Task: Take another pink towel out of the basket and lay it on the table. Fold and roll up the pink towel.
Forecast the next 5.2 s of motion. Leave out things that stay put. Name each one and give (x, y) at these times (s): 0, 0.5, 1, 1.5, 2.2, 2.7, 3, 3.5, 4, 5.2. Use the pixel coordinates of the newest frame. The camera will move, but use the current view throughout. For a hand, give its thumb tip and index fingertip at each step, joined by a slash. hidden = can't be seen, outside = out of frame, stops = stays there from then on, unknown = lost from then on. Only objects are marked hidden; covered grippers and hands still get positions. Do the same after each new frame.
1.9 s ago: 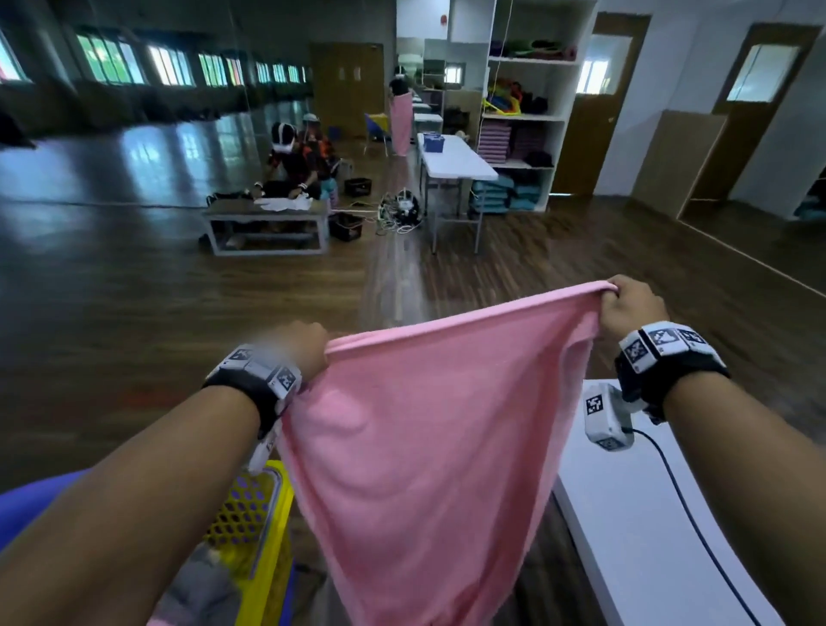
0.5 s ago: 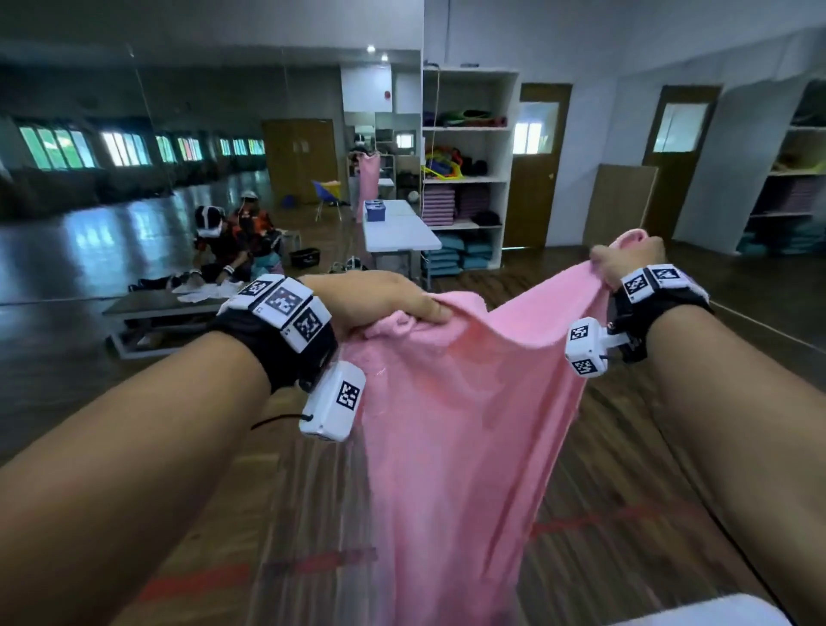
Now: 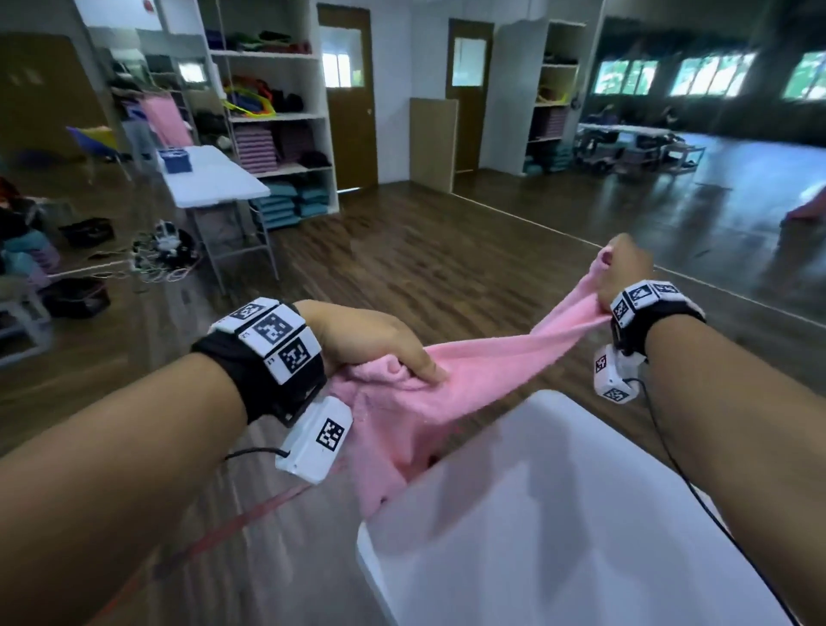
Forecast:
pink towel: (439, 394) (609, 590) outside outside outside (636, 606) (633, 597) outside outside outside
left hand: (440, 388)/(412, 402) outside outside unknown
right hand: (607, 270)/(608, 265) outside outside unknown

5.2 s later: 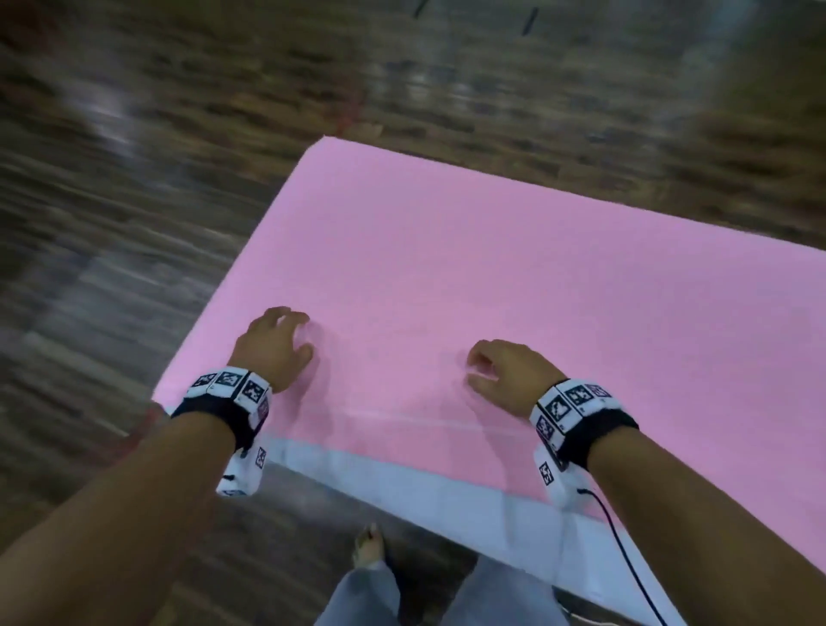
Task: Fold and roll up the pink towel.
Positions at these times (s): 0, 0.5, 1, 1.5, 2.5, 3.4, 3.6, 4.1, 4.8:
pink towel: (497, 316) (415, 336) (423, 368) (525, 393) (651, 426) outside outside (778, 460) (811, 405)
left hand: (307, 349)/(302, 319) (191, 407)/(189, 384) (193, 500)/(202, 482) (552, 562)/(560, 525) (819, 616)/(806, 600) outside outside outside outside
right hand: (467, 379)/(472, 368) (395, 454)/(403, 454) (376, 525)/(388, 533) outside/(782, 572) outside outside outside outside outside

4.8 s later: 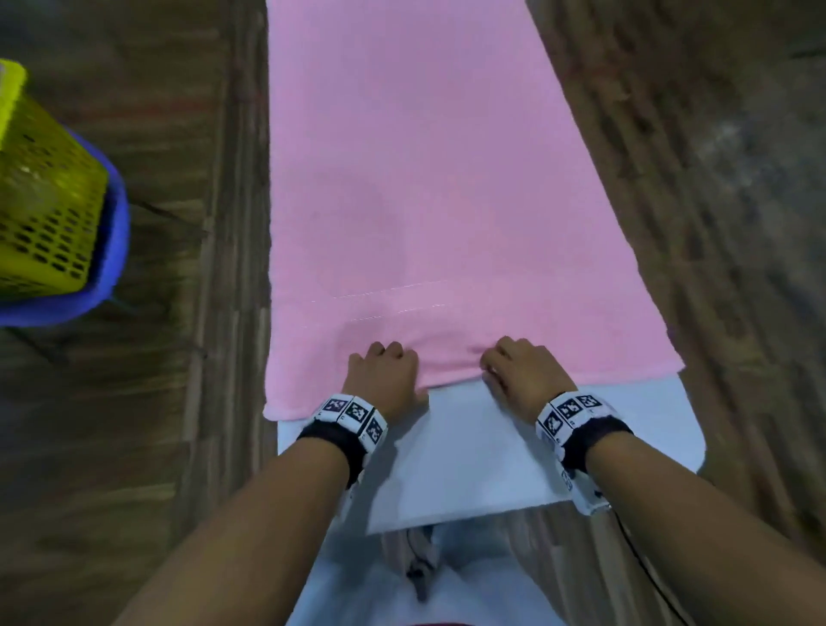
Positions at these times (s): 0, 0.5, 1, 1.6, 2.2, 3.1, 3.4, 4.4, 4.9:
pink towel: (439, 200) (431, 185) (412, 189) (438, 185) (467, 180) (477, 180) (462, 187) (409, 193) (423, 187)
left hand: (422, 390)/(405, 375) (291, 409)/(300, 397) (257, 382)/(260, 360) (386, 387)/(384, 371) (412, 393)/(389, 369) (421, 375)/(389, 362) (405, 379)/(386, 373) (244, 367)/(254, 361) (358, 396)/(369, 368)
right hand: (487, 374)/(488, 369) (485, 355)/(490, 358) (484, 353)/(489, 356) (493, 367)/(501, 363) (634, 333)/(623, 337) (658, 318)/(661, 322) (542, 372)/(543, 353) (509, 319)/(508, 326) (529, 368)/(538, 344)

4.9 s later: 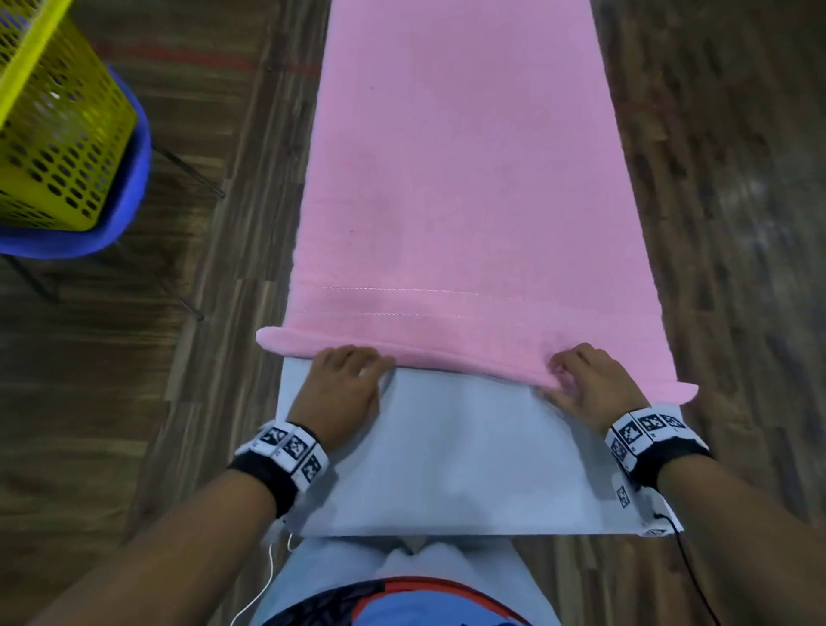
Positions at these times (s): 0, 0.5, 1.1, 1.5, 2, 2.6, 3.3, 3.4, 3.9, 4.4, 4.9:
pink towel: (471, 194) (493, 198) (501, 194) (499, 188) (493, 189) (484, 182) (468, 178) (471, 181) (489, 183) stops
left hand: (366, 393)/(382, 367) (417, 352)/(410, 345) (414, 347)/(406, 340) (401, 356)/(399, 339) (345, 359)/(342, 359) (312, 368)/(312, 352) (325, 363)/(331, 353) (329, 367)/(334, 353) (336, 338)/(330, 347) (349, 365)/(348, 351) (327, 342)/(335, 328)
right hand: (541, 396)/(554, 373) (651, 377)/(646, 368) (686, 337)/(676, 337) (620, 375)/(625, 356) (613, 358)/(610, 347) (552, 361)/(557, 343) (600, 349)/(601, 338) (612, 346)/(607, 334) (613, 344)/(612, 351) (593, 367)/(602, 350) (598, 351)/(593, 336)

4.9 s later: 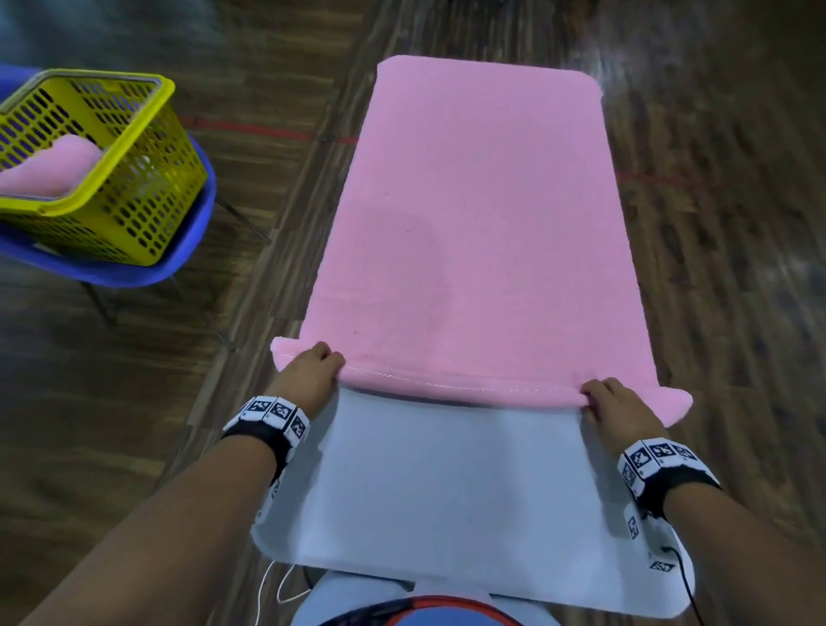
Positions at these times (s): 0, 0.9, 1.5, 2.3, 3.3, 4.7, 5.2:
pink towel: (480, 245) (478, 255) (480, 263) (478, 270) (476, 265) (474, 265) (476, 287)
left hand: (326, 377)/(336, 365) (325, 395)/(338, 380) (347, 414)/(354, 392) (343, 427)/(349, 399) (355, 387)/(351, 381) (331, 373)/(339, 364) (336, 429)/(334, 404)
right hand: (588, 410)/(584, 395) (584, 416)/(583, 403) (561, 433)/(573, 420) (565, 437)/(572, 409) (574, 411)/(575, 403) (584, 406)/(583, 399) (565, 453)/(578, 421)

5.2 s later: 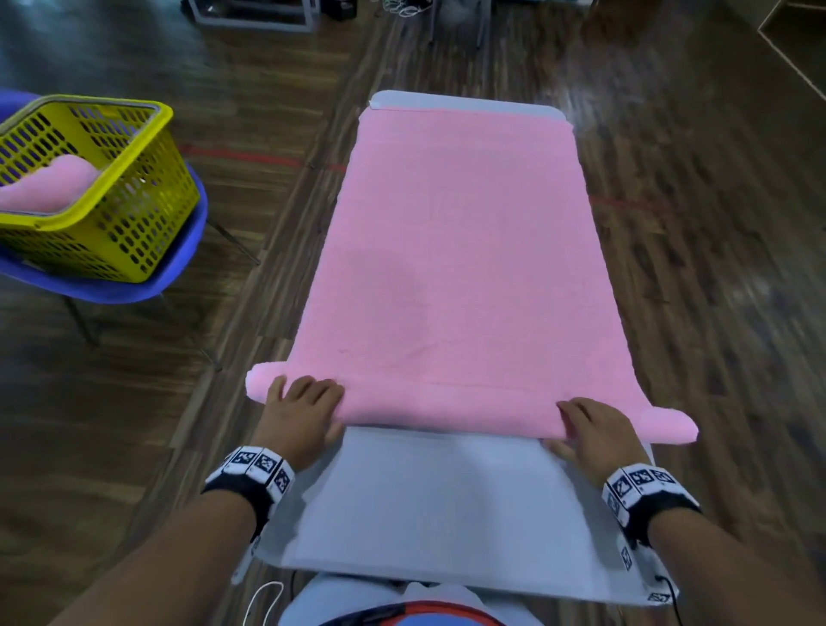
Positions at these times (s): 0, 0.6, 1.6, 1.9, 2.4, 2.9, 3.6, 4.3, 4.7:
pink towel: (465, 290) (464, 280) (464, 288) (464, 279) (465, 295) (465, 296) (468, 322) stops
left hand: (332, 429)/(330, 406) (337, 391)/(347, 364) (333, 400)/(342, 366) (345, 360)/(341, 356) (342, 416)/(345, 379) (332, 393)/(345, 367) (338, 367)/(344, 350) (336, 377)/(344, 349) (339, 395)/(336, 382)
right hand: (553, 447)/(564, 417) (545, 416)/(559, 397) (548, 422)/(558, 394) (559, 388)/(565, 388) (540, 427)/(550, 395) (552, 398)/(557, 387) (561, 393)/(565, 380) (554, 404)/(552, 388) (556, 411)/(559, 401)

